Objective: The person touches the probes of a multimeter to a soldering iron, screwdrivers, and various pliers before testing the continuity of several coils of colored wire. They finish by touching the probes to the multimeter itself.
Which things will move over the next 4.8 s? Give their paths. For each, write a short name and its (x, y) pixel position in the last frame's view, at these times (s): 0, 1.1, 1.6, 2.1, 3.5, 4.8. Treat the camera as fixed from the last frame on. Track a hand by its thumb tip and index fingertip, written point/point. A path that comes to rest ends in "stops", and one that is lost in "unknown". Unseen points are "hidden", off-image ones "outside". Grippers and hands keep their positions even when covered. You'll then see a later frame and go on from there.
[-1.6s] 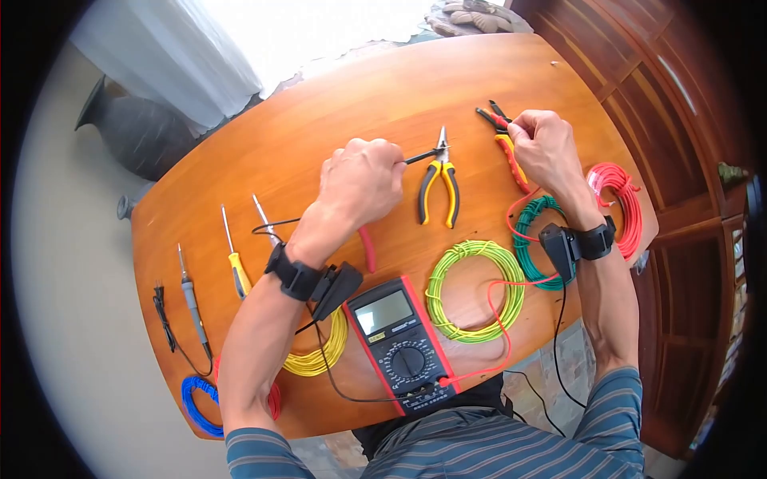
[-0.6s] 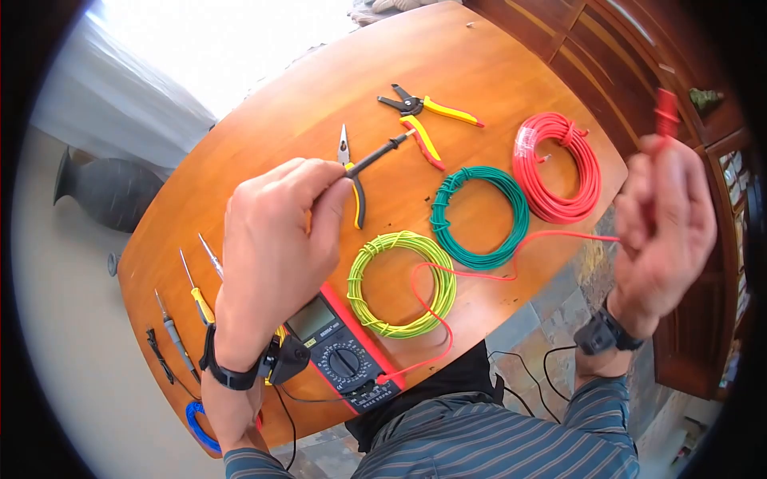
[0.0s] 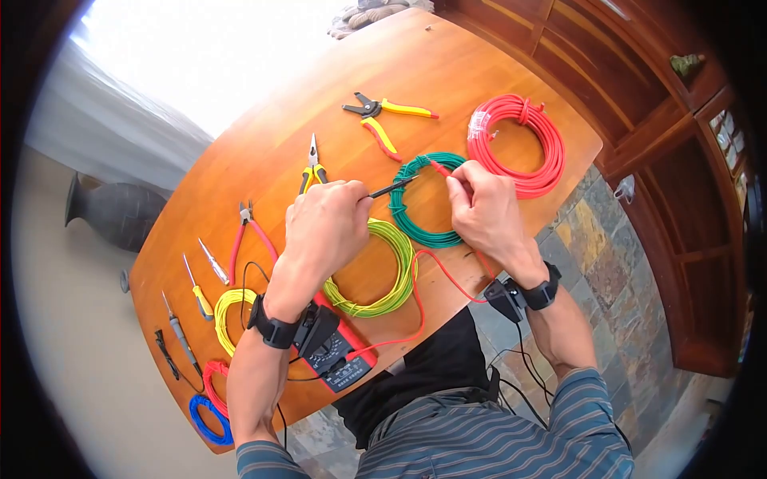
black multimeter probe: (381, 193) (490, 134) (456, 126) (405, 183) (309, 253) (293, 289)
red multimeter probe: (443, 171) (549, 119) (550, 121) (463, 164) (382, 225) (348, 246)
left hand: (363, 202)/(359, 200) (477, 136)/(467, 136) (435, 120)/(424, 119) (389, 184)/(381, 188) (291, 269)/(285, 267) (283, 308)/(277, 314)
right hand: (451, 179)/(456, 183) (553, 123)/(552, 135) (553, 123)/(552, 135) (479, 168)/(482, 171) (398, 235)/(404, 232) (362, 256)/(373, 253)

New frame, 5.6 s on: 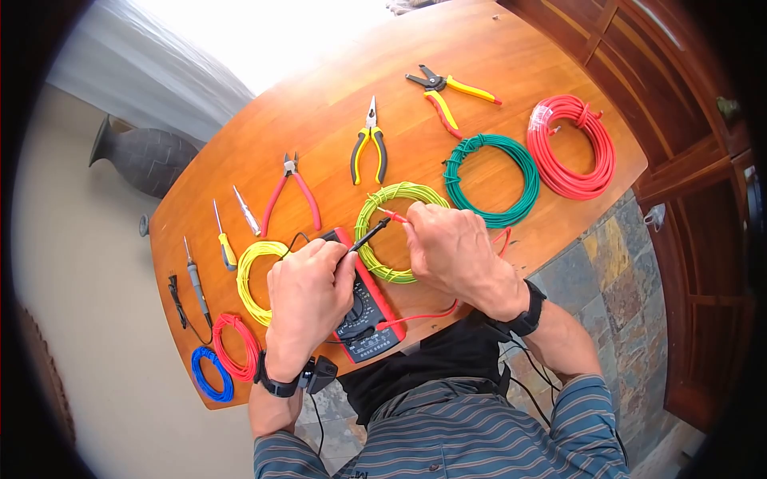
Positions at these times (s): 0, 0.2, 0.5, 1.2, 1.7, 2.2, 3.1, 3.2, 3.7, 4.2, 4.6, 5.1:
black multimeter probe: (362, 242) (362, 241) (363, 243) (366, 251) (365, 254) (360, 254) (362, 257) (365, 258) (317, 290) (225, 272) (238, 299) (270, 316)
red multimeter probe: (398, 218) (390, 232) (394, 230) (387, 244) (389, 247) (410, 217) (416, 245) (407, 248) (407, 236) (401, 235) stops
left hand: (351, 257)/(342, 259) (351, 257)/(342, 256) (355, 261)/(343, 266) (357, 265)/(341, 273) (354, 267)/(336, 284) (351, 270)/(331, 292) (353, 272)/(338, 282) (354, 274)/(339, 285) (304, 309)/(295, 315) (219, 290)/(218, 297) (237, 312)/(234, 310) (264, 332)/(262, 326)
right hand: (414, 231)/(421, 229) (405, 242)/(416, 241) (411, 235)/(422, 239) (402, 254)/(413, 254) (404, 256)/(414, 257) (424, 236)/(428, 233) (432, 250)/(441, 254) (425, 252)/(437, 255) (421, 243)/(434, 244) (417, 237)/(425, 242) stops

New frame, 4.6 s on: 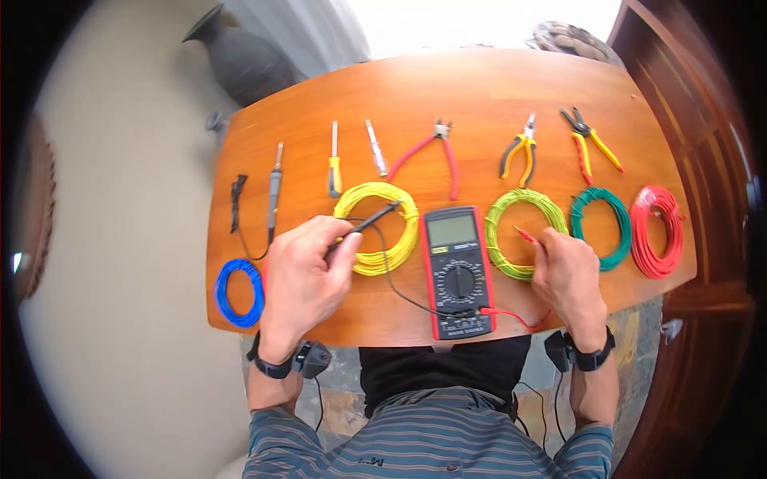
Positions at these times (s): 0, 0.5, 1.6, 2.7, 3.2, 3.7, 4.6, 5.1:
black multimeter probe: (361, 226) (389, 259) (310, 240) (78, 354) (322, 244) (316, 236) (253, 281) (250, 277)
red multimeter probe: (529, 237) (527, 238) (473, 241) (664, 85) (408, 216) (404, 213) (315, 245) (310, 246)
left hand: (353, 240)/(349, 236) (373, 273)/(374, 265) (307, 259)/(303, 254) (94, 362)/(103, 342) (311, 254)/(308, 260) (306, 246)/(303, 254) (246, 297)/(245, 304) (246, 291)/(244, 299)
right hand: (539, 246)/(546, 253) (538, 247)/(544, 253) (490, 249)/(496, 252) (642, 100)/(630, 94) (420, 223)/(432, 228) (420, 226)/(426, 222) (334, 259)/(338, 252) (323, 254)/(331, 252)

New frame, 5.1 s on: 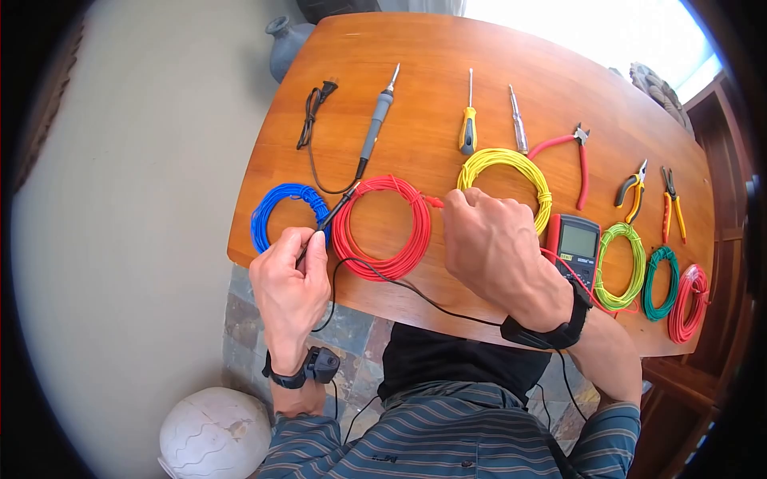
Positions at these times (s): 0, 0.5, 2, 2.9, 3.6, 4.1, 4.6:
black multimeter probe: (330, 218) (336, 227) (139, 258) hidden hidden (618, 192) (510, 265)
red multimeter probe: (436, 204) (437, 206) hidden hidden hidden hidden (681, 267)
left hand: (320, 236)/(311, 244) (329, 247)/(321, 257) (162, 290)/(187, 263) unknown

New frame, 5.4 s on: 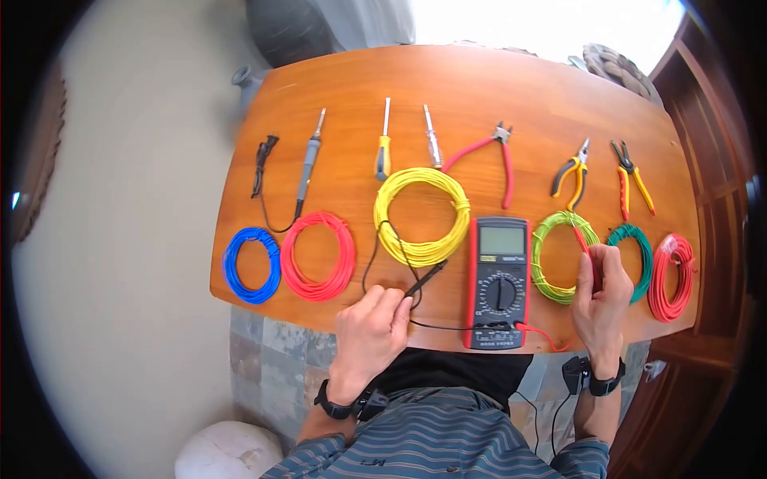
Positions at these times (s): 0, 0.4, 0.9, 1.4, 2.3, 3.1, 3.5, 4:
black multimeter probe: (417, 286) (428, 288) (435, 287) (440, 286) (441, 295) stops
red multimeter probe: (584, 244) (545, 237) (555, 264) (580, 318) (575, 345) (581, 340) (598, 282) (558, 228)
left hand: (409, 301)/(401, 302) (417, 303)/(410, 302) (425, 305)/(418, 304) (432, 304)/(424, 304) (385, 359)/(368, 354) (381, 378)/(369, 357) (361, 405)/(359, 405) (375, 403)/(373, 394)
right hand: (585, 256)/(589, 257) (546, 251)/(551, 252) (559, 282)/(562, 283) (578, 332)/(577, 334) (567, 358)/(568, 353) (575, 350)/(574, 347) (596, 294)/(599, 294) (556, 236)/(563, 237)

